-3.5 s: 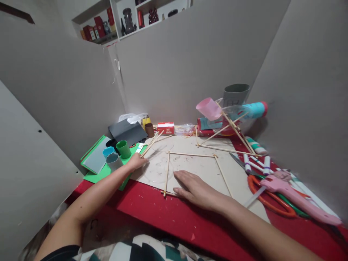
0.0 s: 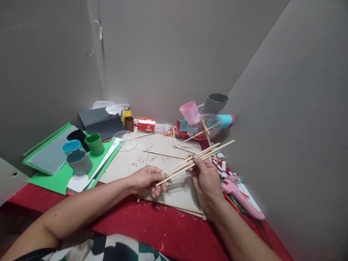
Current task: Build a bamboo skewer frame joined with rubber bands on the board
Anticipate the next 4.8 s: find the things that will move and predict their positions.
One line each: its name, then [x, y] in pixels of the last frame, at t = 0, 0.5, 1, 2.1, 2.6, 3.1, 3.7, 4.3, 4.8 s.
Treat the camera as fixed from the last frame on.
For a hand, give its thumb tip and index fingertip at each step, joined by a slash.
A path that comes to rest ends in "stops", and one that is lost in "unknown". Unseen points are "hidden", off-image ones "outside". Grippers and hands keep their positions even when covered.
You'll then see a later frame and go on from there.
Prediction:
bunch of bamboo skewers: [191, 162] [194, 162] [185, 167] [177, 161] [170, 155] [166, 153] [157, 155] [165, 165] [162, 166]
left hand: [169, 175]/[170, 183] [160, 187]/[167, 188] [172, 181]/[174, 184] [167, 171]/[163, 181] [166, 173]/[166, 181] [166, 171]/[155, 177] [159, 166]/[159, 169] [167, 179]/[169, 186] [165, 171]/[172, 181]
right hand: [193, 155]/[190, 157] [192, 159]/[189, 161] [182, 164]/[179, 165] [185, 160]/[183, 160] [194, 158]/[193, 157] [236, 162]/[240, 156] [230, 159]/[217, 173] [188, 162]/[184, 168] [200, 160]/[197, 168]

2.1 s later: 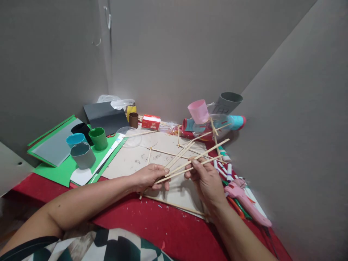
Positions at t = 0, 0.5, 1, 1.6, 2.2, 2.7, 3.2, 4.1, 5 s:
bunch of bamboo skewers: [184, 161] [176, 154] [173, 152] [162, 153] [171, 164] [167, 164] [160, 161] [172, 172] [178, 174]
left hand: [173, 170]/[167, 180] [171, 172]/[171, 180] [172, 170]/[159, 176] [164, 164]/[163, 168] [172, 178]/[173, 186] [169, 170]/[176, 181] [165, 159]/[170, 170] unknown
right hand: [192, 160]/[190, 160] [202, 158]/[200, 158] [251, 166]/[256, 159] [244, 162]/[228, 175] [195, 162]/[190, 168] [209, 161]/[204, 169] [172, 179]/[172, 186] [170, 181]/[165, 198] [174, 174]/[173, 183]

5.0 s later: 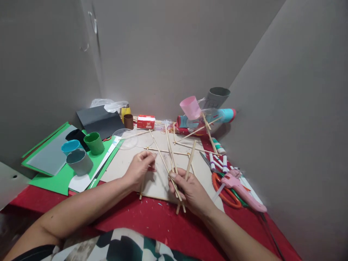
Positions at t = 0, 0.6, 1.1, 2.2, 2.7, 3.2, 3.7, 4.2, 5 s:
bunch of bamboo skewers: [174, 173] [167, 177] [163, 179] [159, 175] [168, 175] [168, 173] [168, 174] [170, 170] [184, 163]
left hand: [159, 155]/[154, 162] [173, 176]/[164, 181] [169, 180]/[163, 185] [167, 177]/[161, 184] [170, 175]/[164, 181] [169, 176]/[165, 183] [168, 178]/[166, 183] [167, 178]/[166, 184] [169, 181]/[164, 187]
right hand: [169, 172]/[170, 182] [162, 188]/[158, 195] [163, 196]/[156, 200] [164, 194]/[156, 200] [164, 185]/[156, 192] [164, 186]/[158, 194] [166, 191]/[159, 199] [166, 191]/[162, 200] [178, 175]/[175, 183]

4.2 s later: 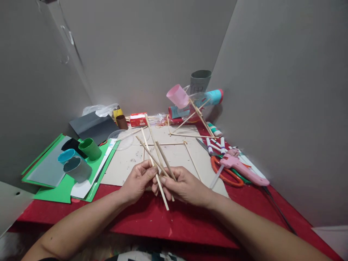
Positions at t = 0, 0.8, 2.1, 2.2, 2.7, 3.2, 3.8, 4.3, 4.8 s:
bunch of bamboo skewers: [160, 161] [172, 151] [167, 155] [169, 155] [172, 156] [170, 164] [161, 170] [163, 178] [159, 176]
single bamboo skewer: [155, 169] [155, 173] [157, 177] [157, 178] [148, 166] [148, 168] [141, 173] [143, 170] [141, 165]
left hand: [158, 169]/[159, 175] [160, 171]/[158, 179] [164, 179]/[164, 185] [162, 177]/[163, 181] [154, 166]/[154, 171] [155, 166]/[152, 173] [154, 168]/[152, 168] [156, 169]/[155, 172] [153, 164]/[147, 170]
right hand: [156, 181]/[156, 191] [166, 163]/[167, 173] [160, 170]/[163, 180] [161, 167]/[163, 176] [164, 159]/[163, 167] [159, 166]/[159, 175] [148, 175]/[154, 185] [149, 182]/[153, 190] [152, 190]/[154, 196]

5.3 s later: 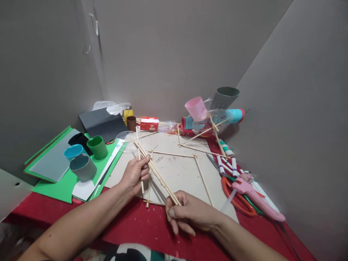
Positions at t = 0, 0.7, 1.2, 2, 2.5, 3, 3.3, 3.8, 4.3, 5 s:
bunch of bamboo skewers: [157, 174] [155, 166] [162, 161] stops
single bamboo skewer: [140, 160] [135, 159] [138, 158] [140, 156] [134, 161] [140, 150] [153, 176] [167, 169] [166, 172] [161, 172]
single bamboo skewer: hidden hidden [147, 156] [150, 167] [147, 174] [183, 137] [164, 190] [153, 201] [148, 207] [149, 203]
left hand: [153, 156]/[145, 162] [145, 156]/[142, 159] [156, 155]/[148, 160] [162, 167]/[160, 171] [165, 173]/[163, 171] [159, 156]/[162, 158] [164, 162]/[169, 171] [177, 182]/[173, 186] [177, 182]/[175, 188] [176, 181]/[170, 183]
right hand: [169, 215]/[169, 218] [186, 224]/[186, 230] [180, 188]/[177, 183] [187, 170]/[182, 179] [188, 164]/[188, 183] [219, 149]/[225, 166] [196, 168]/[208, 186] [183, 179]/[191, 194] [178, 182]/[184, 195] [183, 187]/[183, 192]

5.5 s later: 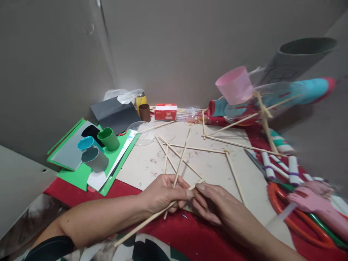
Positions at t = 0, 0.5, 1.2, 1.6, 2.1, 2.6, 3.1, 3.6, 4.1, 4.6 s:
single bamboo skewer: [157, 215] [159, 216] [158, 214] [157, 213] [156, 214] [155, 208] [178, 198] [163, 211] [162, 211] [157, 210]
left hand: [195, 191]/[185, 190] [196, 192]/[186, 194] [190, 189]/[190, 196] [190, 190]/[193, 198] [190, 188]/[195, 197] [183, 183]/[191, 188] [192, 190]/[194, 199] [195, 191]/[195, 195] [194, 189]/[191, 192] [189, 189]/[196, 197]
right hand: [192, 182]/[204, 206] [193, 189]/[207, 206] [197, 182]/[206, 204] [200, 185]/[211, 204] [221, 171]/[226, 186] [204, 193]/[205, 200] [212, 163]/[224, 187] [203, 171]/[215, 195] [200, 182]/[212, 201] [207, 173]/[207, 188]

